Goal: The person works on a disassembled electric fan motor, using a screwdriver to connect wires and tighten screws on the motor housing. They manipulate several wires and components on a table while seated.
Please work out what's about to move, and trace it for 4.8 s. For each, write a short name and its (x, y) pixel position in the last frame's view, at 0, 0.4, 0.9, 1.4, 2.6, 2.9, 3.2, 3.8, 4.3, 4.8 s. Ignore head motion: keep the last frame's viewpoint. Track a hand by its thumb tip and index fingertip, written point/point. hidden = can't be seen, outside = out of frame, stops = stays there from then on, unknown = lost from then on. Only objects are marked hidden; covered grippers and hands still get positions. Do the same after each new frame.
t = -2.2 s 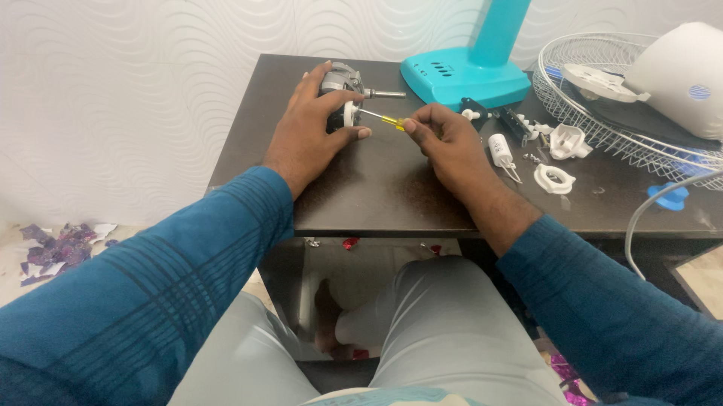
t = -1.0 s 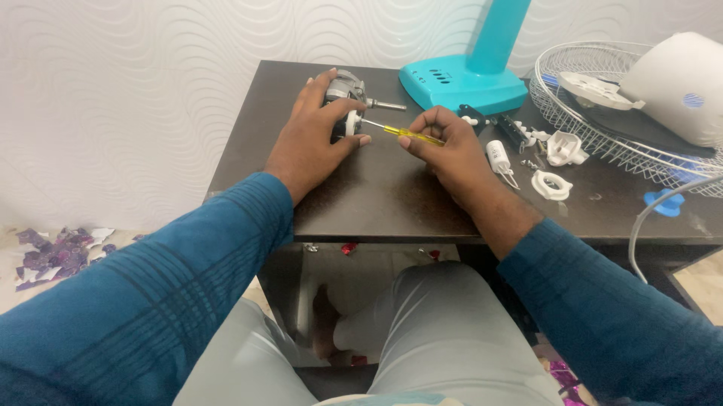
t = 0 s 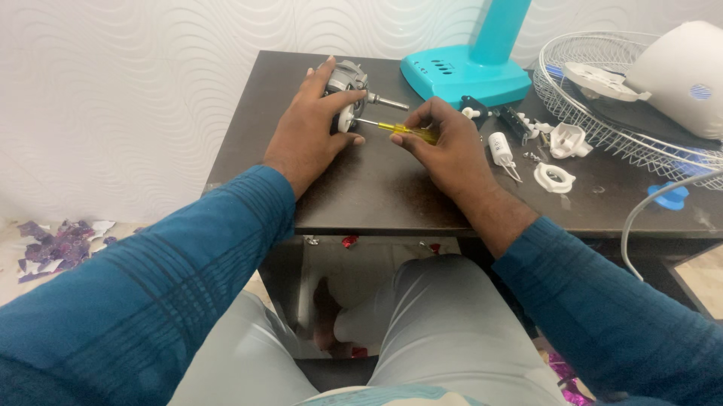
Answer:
yellow-handled screwdriver: (396, 129) (392, 133) (394, 134) (393, 134) (384, 131) (382, 132) (383, 134) (373, 137) (381, 133) (380, 133)
left hand: (361, 145)/(364, 94) (361, 145)/(364, 96) (362, 147)/(365, 99) (362, 147)/(367, 97) (351, 135)/(345, 97) (352, 127)/(339, 91) (347, 129)/(342, 98) (344, 124)/(353, 64) (355, 138)/(351, 64) (354, 130)/(352, 59)
right hand: (393, 138)/(411, 129) (395, 137)/(406, 142) (391, 145)/(408, 135) (394, 143)/(404, 143) (385, 145)/(400, 134) (381, 140)/(394, 133) (382, 143)/(390, 139) (378, 142)/(378, 142) (380, 138)/(389, 140) (381, 140)/(389, 144)

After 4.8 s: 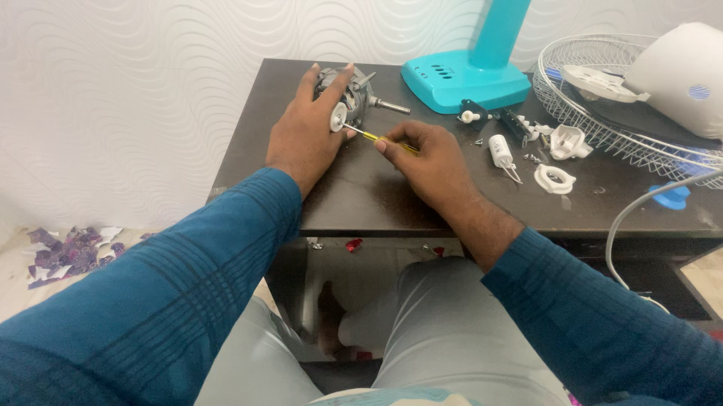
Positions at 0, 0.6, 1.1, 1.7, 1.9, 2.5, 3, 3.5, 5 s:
yellow-handled screwdriver: (378, 139) (379, 138) (382, 140) (376, 134) (373, 135) (371, 134) (374, 128) (364, 128) (433, 152)
left hand: (353, 135)/(350, 66) (355, 138)/(352, 65) (355, 129)/(358, 68) (351, 128)/(359, 65) (350, 127)/(356, 66) (350, 129)/(358, 67) (349, 128)/(355, 67) (359, 129)/(356, 63) (364, 125)/(340, 68)
right hand: (380, 146)/(388, 149) (381, 144)/(386, 147) (378, 150)/(391, 140) (370, 140)/(382, 137) (369, 143)/(381, 143) (369, 135)/(377, 151) (361, 133)/(386, 134) (358, 129)/(377, 142) (430, 157)/(439, 150)

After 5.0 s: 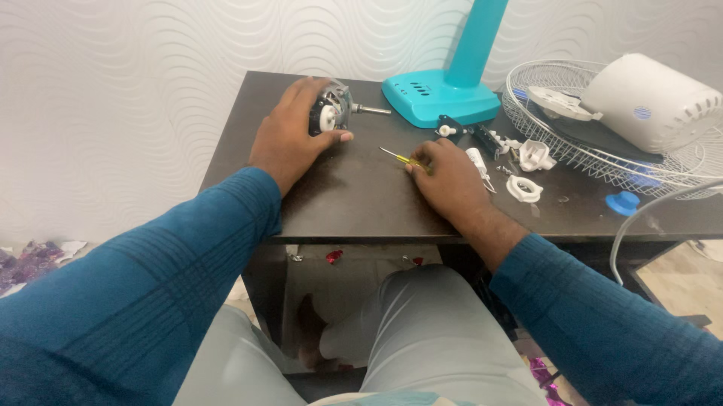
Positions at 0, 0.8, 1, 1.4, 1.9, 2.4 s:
yellow-handled screwdriver: (412, 162) (427, 170) stops
left hand: (349, 136)/(327, 83) (338, 117)/(329, 89) (336, 115)/(329, 89) (337, 117)/(329, 91) (337, 115)/(329, 89) (328, 105)/(336, 84)
right hand: (409, 168)/(417, 162) (353, 159)/(363, 115) (350, 161)/(364, 152) (347, 161)/(364, 164) (359, 163)/(369, 163) (352, 187)/(338, 142)

